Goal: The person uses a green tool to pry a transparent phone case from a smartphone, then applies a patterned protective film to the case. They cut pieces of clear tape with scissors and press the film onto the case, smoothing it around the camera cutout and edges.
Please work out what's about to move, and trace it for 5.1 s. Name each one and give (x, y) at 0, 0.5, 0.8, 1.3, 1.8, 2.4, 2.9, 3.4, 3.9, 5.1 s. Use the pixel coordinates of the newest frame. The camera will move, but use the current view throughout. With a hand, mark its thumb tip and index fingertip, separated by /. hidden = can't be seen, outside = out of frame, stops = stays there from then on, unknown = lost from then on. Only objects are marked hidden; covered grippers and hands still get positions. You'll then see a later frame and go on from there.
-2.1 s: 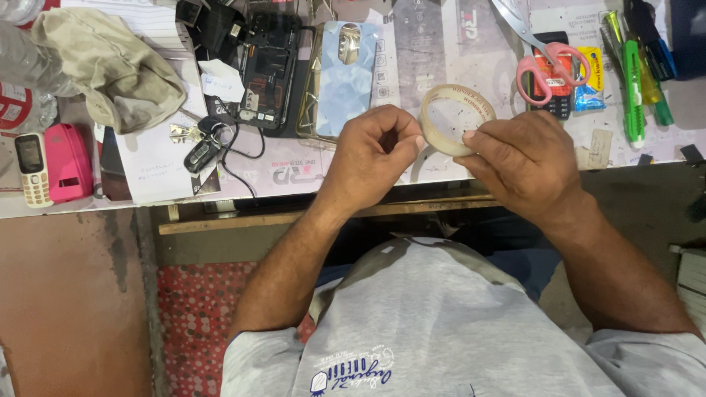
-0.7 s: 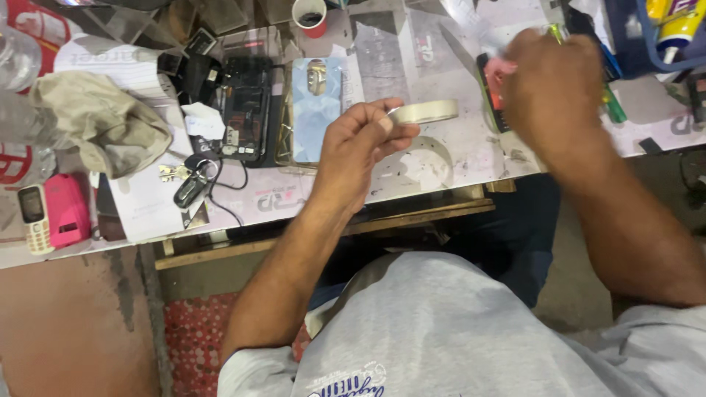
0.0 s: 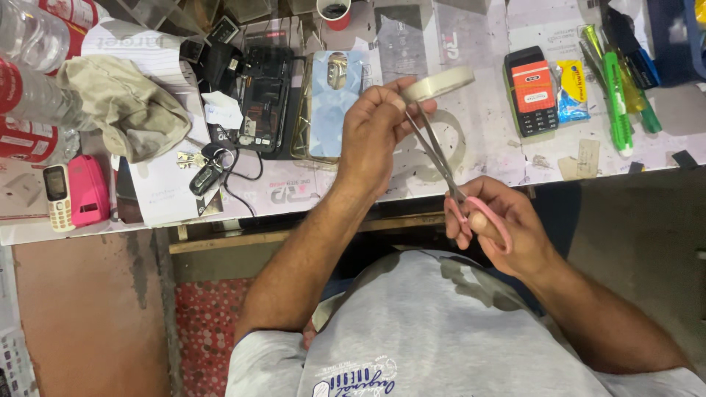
roll of clear tape: (438, 85) (453, 88) (457, 92) (459, 97) (438, 72) (459, 50) stops
pink-handled scissors: (455, 190) (446, 163) (446, 160) (448, 160) (543, 82) (532, 83) stops
blue patterned protective film: (334, 104) (334, 104) (334, 104) (334, 104) (334, 104) (334, 104) (334, 104) (333, 99) (338, 94) (332, 82)
left hand: (397, 101)/(406, 105) (409, 109)/(415, 115) (412, 113)/(418, 119) (414, 113)/(420, 116) (402, 91)/(410, 94) (387, 131)/(397, 130) (388, 132)/(399, 128) (339, 120)/(301, 105) (346, 123)/(304, 105) (360, 128)/(361, 121)
right hand: (474, 218)/(455, 204) (456, 184)/(445, 176) (457, 179)/(444, 172) (457, 183)/(446, 171) (536, 101)/(557, 96) (402, 137)/(413, 135) (400, 132)/(399, 133) (401, 123)/(408, 88) (356, 120)/(365, 69) (420, 138)/(416, 144)

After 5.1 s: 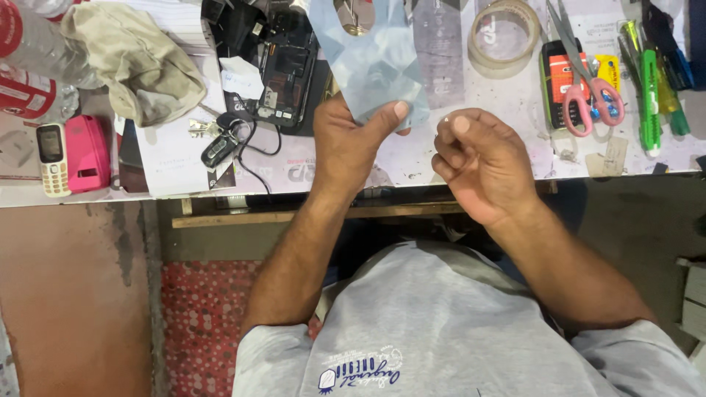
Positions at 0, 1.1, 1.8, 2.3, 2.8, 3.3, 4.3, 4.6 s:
blue patterned protective film: (373, 55) (378, 58) (378, 56) (374, 54) (375, 57) (386, 65) (385, 58) (364, 43)
left hand: (404, 106)/(404, 99) (413, 113)/(412, 107) (416, 110)/(415, 103) (413, 109)/(411, 100) (416, 110)/(414, 102) (421, 121)/(421, 106) (426, 115)/(418, 94) (391, 101)/(385, 72)
right hand: (464, 122)/(458, 128) (446, 119)/(450, 120) (437, 122)/(458, 80) (458, 121)/(454, 116) (449, 116)/(447, 110) (442, 122)/(452, 115) (436, 127)/(460, 82) (419, 150)/(433, 91)

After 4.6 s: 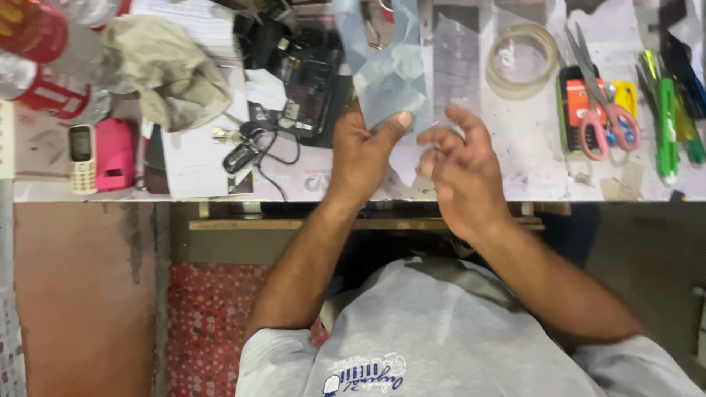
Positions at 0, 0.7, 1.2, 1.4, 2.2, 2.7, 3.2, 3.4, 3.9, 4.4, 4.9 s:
roll of clear tape: (522, 58) (522, 58) (522, 58) (522, 58) (503, 109) (491, 122) (502, 141) (510, 150) (516, 178) (507, 178) (518, 180)
blue patterned protective film: (384, 64) (391, 92) (379, 95) (381, 97) stops
left hand: (407, 120)/(403, 92) (364, 117)/(349, 102) (355, 122)/(326, 98) (354, 123)/(329, 95) (476, 149)/(458, 126) (453, 123)/(449, 133) (472, 132)/(465, 142) (492, 142)/(485, 129) (484, 183)/(484, 161) (464, 178)/(466, 165) (458, 175)/(465, 164)
right hand: (432, 168)/(448, 111) (473, 189)/(489, 135) (499, 178)/(507, 145) (541, 162)/(556, 134) (486, 154)/(491, 148) (521, 178)/(555, 145) (560, 126)/(541, 91) (540, 129)/(515, 124) (544, 159)/(516, 164) (548, 170)/(519, 159) (540, 195)/(546, 178)

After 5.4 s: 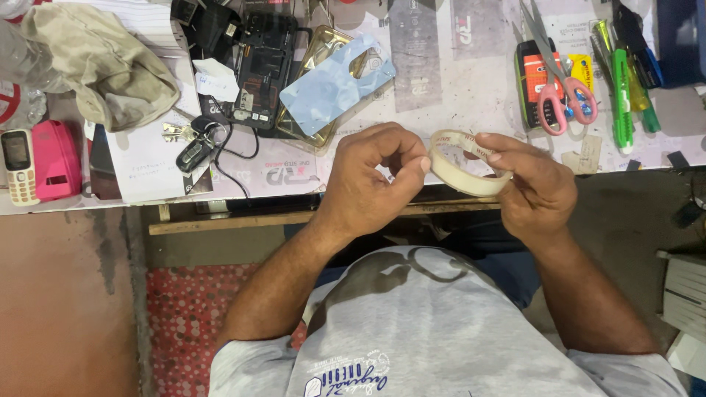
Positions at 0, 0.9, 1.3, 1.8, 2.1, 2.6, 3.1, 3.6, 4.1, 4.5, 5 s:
roll of clear tape: (470, 163) (471, 159) (473, 134) (481, 99) (488, 79) (506, 101) (500, 73) (516, 88) (483, 65) stops
pink-handled scissors: (553, 73) (553, 73) (555, 80) (562, 82) (567, 161) (567, 80) (487, 172) (481, 147) (570, 84) stops
left hand: (425, 162)/(422, 163) (413, 135)/(427, 145) (412, 125)/(427, 133) (429, 100)/(446, 98) (438, 80)/(456, 81) (441, 94)/(457, 102) (440, 77)/(451, 84) (457, 90)/(465, 98) (446, 72)/(454, 75) (446, 85)/(449, 93) (440, 86)/(441, 93)
right hand: (491, 171)/(493, 160) (483, 169)/(486, 156) (571, 110)/(574, 104) (551, 94)/(585, 77) (594, 186)/(559, 145) (548, 119)/(596, 80) (507, 192)/(483, 188) (490, 161)/(475, 160) (558, 100)/(585, 91) (488, 108)/(519, 94) (465, 99)/(478, 96)

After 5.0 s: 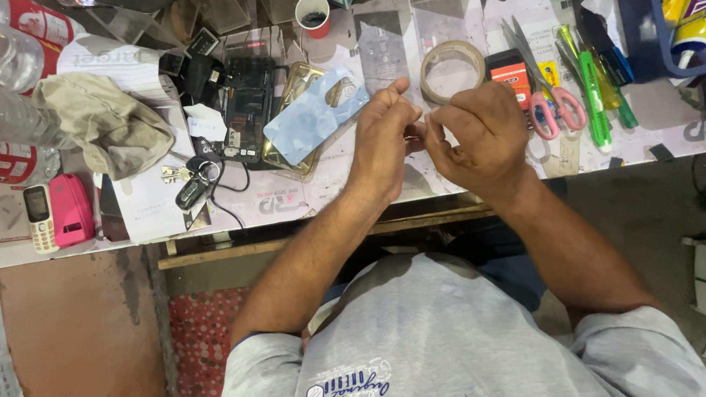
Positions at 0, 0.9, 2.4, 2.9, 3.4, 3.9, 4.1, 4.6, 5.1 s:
blue patterned protective film: (316, 116) (331, 101) (327, 88) (336, 84) (342, 88) (343, 94) (344, 96) (349, 103) (345, 97)
left hand: (411, 106)/(413, 113) (323, 130)/(292, 72) (351, 115)/(348, 100) (365, 105)/(361, 97) (368, 110)/(371, 110) (372, 116)/(372, 109) (374, 117)/(366, 102) (381, 125)/(375, 111) (370, 128)/(382, 118)
right hand: (432, 118)/(440, 116) (435, 149)/(448, 134) (447, 133)/(431, 142) (439, 116)/(429, 134) (436, 116)/(426, 127) (433, 118)/(424, 132) (431, 119)/(425, 130) (427, 118)/(423, 124) (427, 114)/(419, 126)

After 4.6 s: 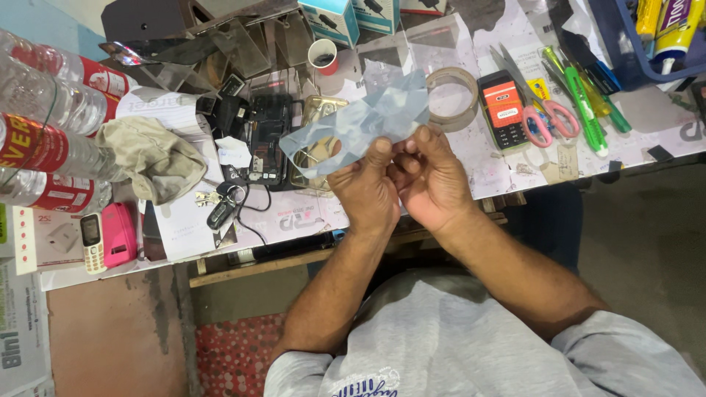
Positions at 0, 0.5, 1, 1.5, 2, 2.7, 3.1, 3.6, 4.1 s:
blue patterned protective film: (356, 125) (353, 121) (353, 110) (431, 100) (446, 125) (393, 162) (385, 154) (389, 154) (392, 157)
transparent yellowed phone case: (314, 143) (314, 143) (314, 143) (314, 143) (322, 136) (356, 157) (364, 147) (365, 155) (355, 159)
left hand: (384, 140)/(379, 130) (375, 144)/(386, 136) (363, 135)/(355, 116) (318, 136)/(302, 142) (342, 149)/(296, 120) (355, 146)/(369, 135) (324, 146)/(372, 130) (366, 160)/(382, 135) (330, 152)/(383, 134)
right hand: (425, 133)/(424, 139) (425, 129)/(420, 142) (452, 130)/(458, 99) (441, 122)/(437, 115) (459, 147)/(458, 142) (415, 171)/(418, 161) (411, 162)/(415, 155) (409, 160)/(413, 151) (419, 160)/(422, 151)

